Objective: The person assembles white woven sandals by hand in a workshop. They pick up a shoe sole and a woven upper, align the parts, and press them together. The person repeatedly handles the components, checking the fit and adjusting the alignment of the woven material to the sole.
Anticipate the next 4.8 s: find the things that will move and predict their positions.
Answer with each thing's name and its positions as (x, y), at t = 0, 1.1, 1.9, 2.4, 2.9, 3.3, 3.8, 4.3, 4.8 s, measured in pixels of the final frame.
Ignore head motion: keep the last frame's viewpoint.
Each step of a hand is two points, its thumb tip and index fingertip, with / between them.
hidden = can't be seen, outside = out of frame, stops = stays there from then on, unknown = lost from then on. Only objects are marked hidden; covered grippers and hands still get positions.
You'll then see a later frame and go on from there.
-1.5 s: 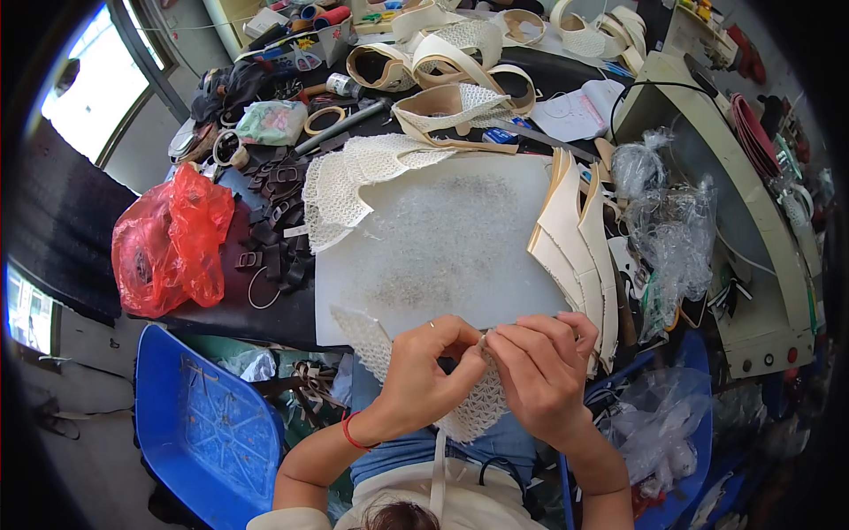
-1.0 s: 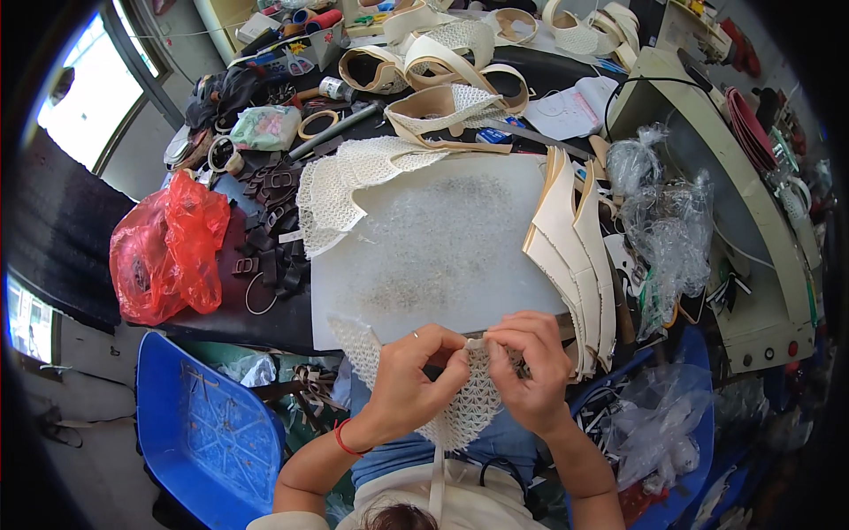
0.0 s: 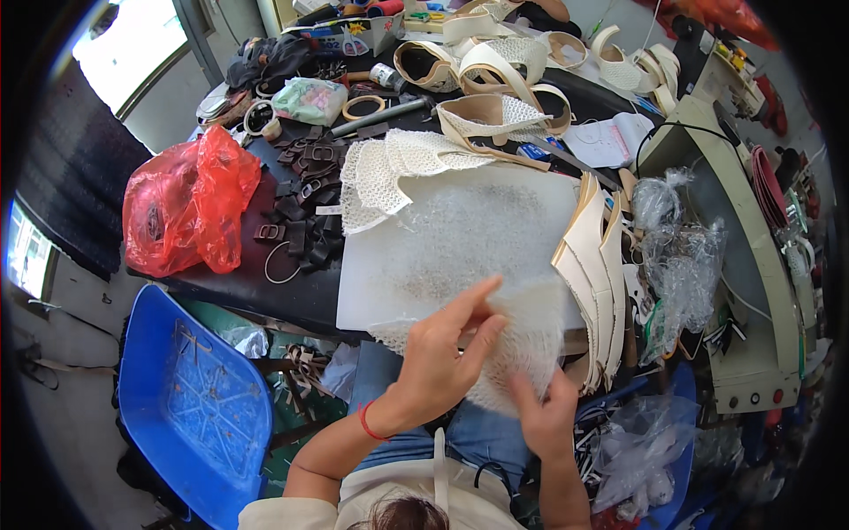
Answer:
white woven upper: (511, 355) (414, 358) (415, 363) (418, 361) (420, 357) (408, 349) (470, 289) (486, 245) (450, 237)
cream leather strap with buckle: (612, 278) (612, 278) (612, 278) (612, 278) (612, 278) (612, 278) (612, 278) (618, 279) (592, 371)
left hand: (498, 331)/(491, 289) (387, 318)/(399, 319) (389, 343)/(393, 343) (398, 351)/(398, 348) (404, 353)/(406, 346) (385, 338)/(390, 336) (502, 236)/(516, 225) (486, 296)/(487, 254) (575, 373)/(582, 350)
right hand: (504, 380)/(517, 357) (406, 321)/(399, 307) (410, 340)/(398, 328) (416, 345)/(411, 334) (426, 349)/(420, 339) (465, 330)/(460, 323) (458, 494)/(443, 478) (615, 292)/(633, 279) (550, 413)/(599, 390)

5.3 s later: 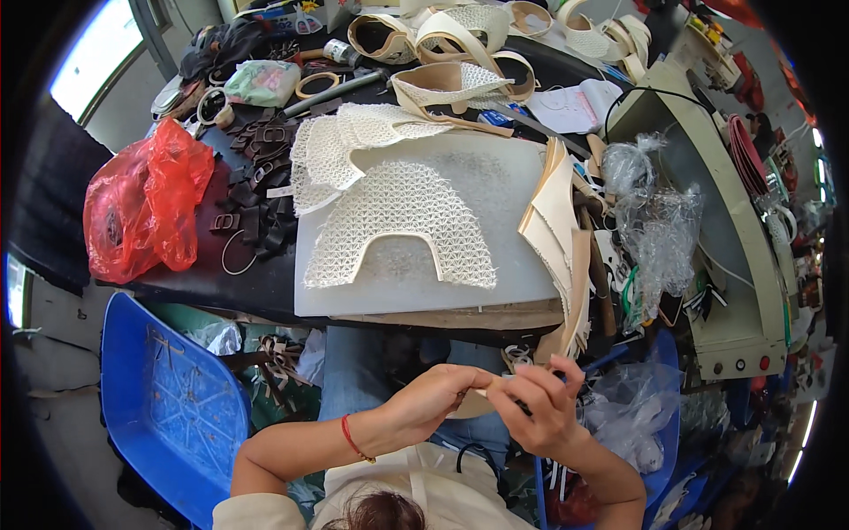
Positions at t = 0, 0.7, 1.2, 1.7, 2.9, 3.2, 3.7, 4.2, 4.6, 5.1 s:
white woven upper: (401, 208) (401, 208) (401, 208) (410, 214) (430, 279) (432, 285) (415, 298) (407, 298) (383, 272) (372, 242)
cream leather strap with buckle: (531, 378) (520, 399) (496, 382) (560, 351) (496, 357) (501, 354) (485, 365) (485, 362) (480, 355) (595, 320)
left hand: (483, 375)/(502, 387) (511, 416)/(514, 389) (422, 369)/(418, 356) (358, 296)/(353, 269) (455, 375)/(465, 367) (464, 387)/(469, 367) (460, 398)/(461, 365) (452, 404)/(458, 395) (501, 435)/(510, 405) (507, 369)/(515, 338)
right hand: (504, 399)/(499, 390) (521, 399)/(537, 392) (502, 395)/(502, 368) (541, 367)/(551, 341) (480, 381)/(494, 351) (479, 381)/(501, 354) (480, 381)/(480, 360) (471, 378)/(484, 358) (561, 410)/(565, 396) (613, 345)/(611, 304)

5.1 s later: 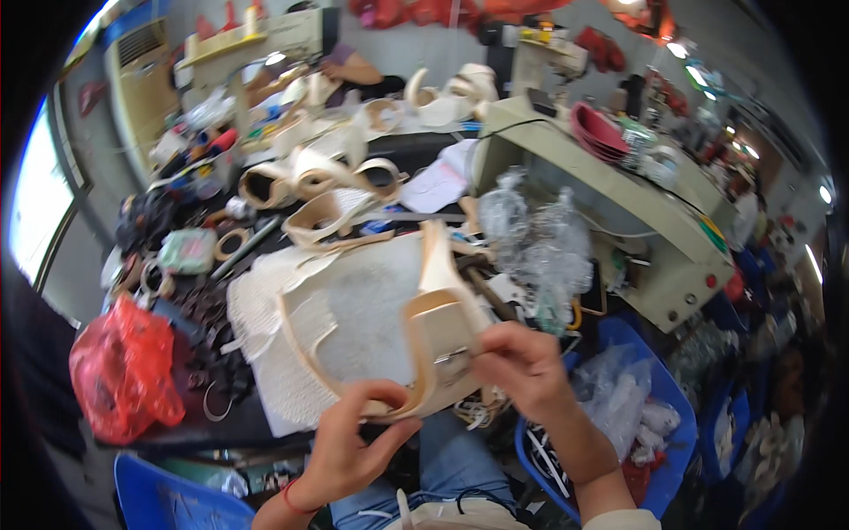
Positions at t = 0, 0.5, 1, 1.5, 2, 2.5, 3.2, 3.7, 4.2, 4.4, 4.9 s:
white woven upper: (295, 371) (362, 335) (326, 340) (265, 353) (284, 360) (317, 359) (350, 358) (365, 395) (337, 387) (347, 391) (352, 401)
cream leather strap with buckle: (438, 364) (343, 404) (369, 396) (330, 367) (363, 377) (435, 403) (427, 444) (416, 468) (401, 443) (405, 441) (411, 440)
left hand: (407, 420)/(398, 398) (352, 424)/(364, 404) (346, 414)/(352, 408) (359, 413)/(359, 407) (280, 408)/(261, 400) (302, 347)/(288, 330) (364, 400)/(386, 380) (368, 421)/(393, 426) (358, 413)/(373, 405) (369, 419)/(380, 408) (370, 429)/(380, 413)
right hand: (467, 373)/(457, 346) (359, 395)/(350, 407) (343, 355)/(340, 363) (355, 352)/(355, 352) (394, 363)/(390, 337) (478, 344)/(466, 320) (471, 400)/(455, 398) (440, 435)/(424, 429) (414, 431)/(414, 411) (421, 427)/(430, 408) (426, 421)/(437, 394)

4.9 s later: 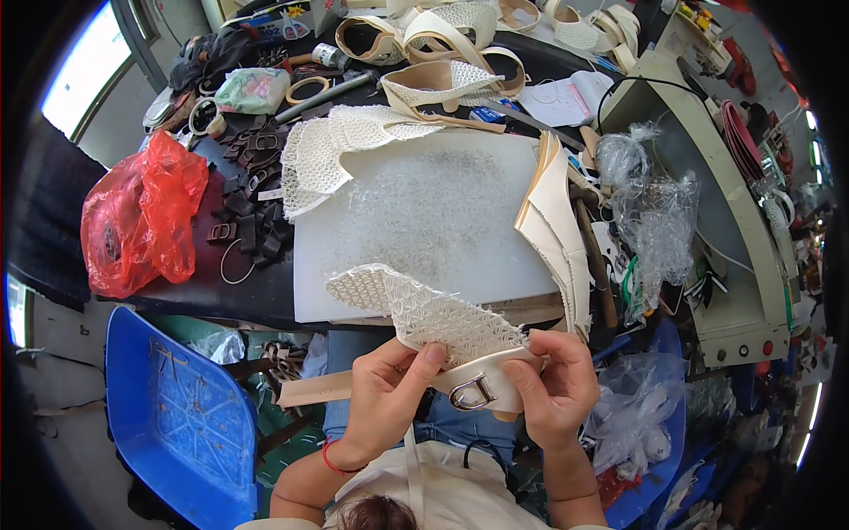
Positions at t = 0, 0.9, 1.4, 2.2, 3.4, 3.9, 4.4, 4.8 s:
white woven upper: (431, 311) (445, 297) (440, 305) (475, 299) (443, 336) (390, 267) (389, 283) (403, 284)
cream leather strap with buckle: (480, 383) (439, 407) (430, 404) (417, 389) (391, 402) (404, 373) (390, 384) (386, 387)
left hand: (438, 354)/(452, 335) (432, 399)/(421, 358) (436, 409)/(427, 382) (420, 411)/(416, 379) (432, 438)/(447, 408) (390, 381)/(385, 353) (375, 391)/(365, 354) (388, 384)/(374, 351)
right hand: (505, 365)/(534, 338) (464, 366)/(466, 348) (458, 370)/(469, 362) (453, 407)/(456, 374) (496, 324)/(488, 307) (455, 389)/(444, 343) (424, 399)/(417, 367) (420, 403)/(413, 369)

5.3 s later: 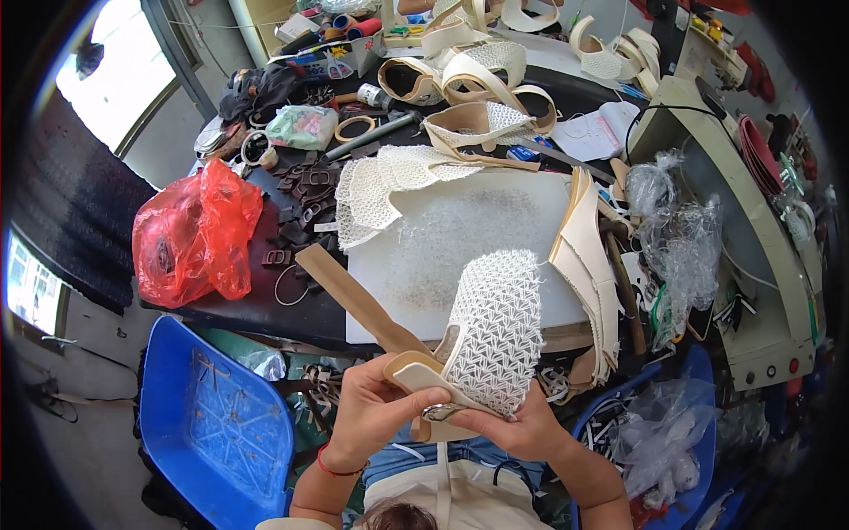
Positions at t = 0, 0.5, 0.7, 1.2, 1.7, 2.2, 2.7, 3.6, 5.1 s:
white woven upper: (497, 325) (369, 448) (357, 430) (455, 365) (481, 331) (470, 335) (451, 344) (502, 59) (467, 79)
cream leather strap with buckle: (431, 387) (460, 313) (475, 331) (467, 252) (466, 265) (469, 260) (452, 263) (459, 41) (490, 54)
left hand: (443, 394)/(437, 370) (435, 392)/(422, 378) (445, 394)/(433, 385) (451, 334)/(461, 310) (483, 322)/(492, 293) (471, 327)/(483, 298) (442, 345)/(465, 324) (464, 87)/(477, 84) (385, 252)/(384, 223)
right hand: (454, 418)/(448, 387) (492, 375)/(489, 363) (491, 386)/(486, 374) (513, 329)/(503, 305) (504, 314)/(498, 299) (505, 319)/(501, 306) (505, 344)/(501, 310) (520, 351)/(518, 341) (505, 281)/(511, 259)

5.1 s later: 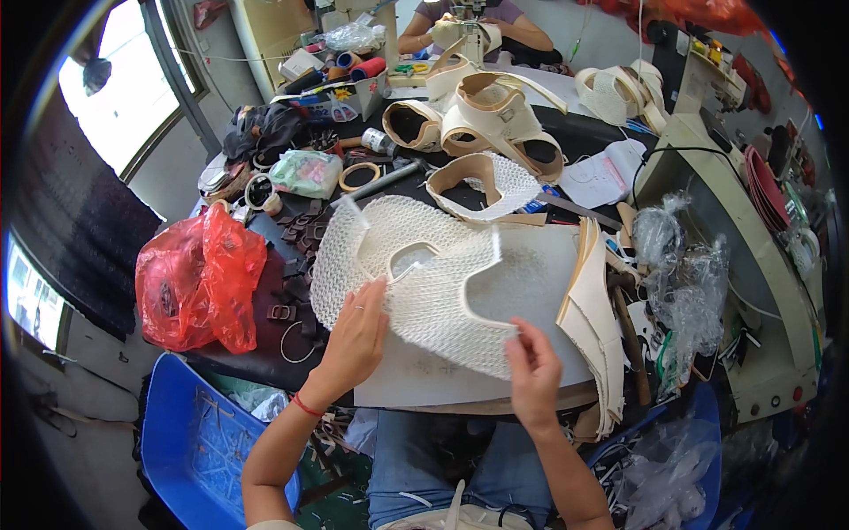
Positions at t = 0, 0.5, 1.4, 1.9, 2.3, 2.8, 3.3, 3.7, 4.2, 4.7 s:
white woven upper: (444, 307) (482, 411) (480, 482) (491, 435) (504, 435) (438, 426) (422, 434) (416, 430) (419, 427) (412, 414)
left hand: (392, 316)/(391, 286) (471, 388)/(484, 365) (474, 438)/(471, 439) (465, 415)/(467, 409) (461, 419)/(416, 373) (402, 402)/(408, 390) (396, 406)/(403, 405) (403, 414)/(402, 418) (408, 418)/(410, 417) (387, 407)/(392, 403)
right hand: (512, 345)/(519, 322) (545, 405)/(558, 391) (498, 447)/(504, 427) (564, 432)/(570, 420) (529, 421)/(526, 409) (424, 382)/(419, 352) (411, 405)/(399, 393) (424, 418)/(408, 402) (425, 414)/(419, 411) (482, 422)/(480, 417)

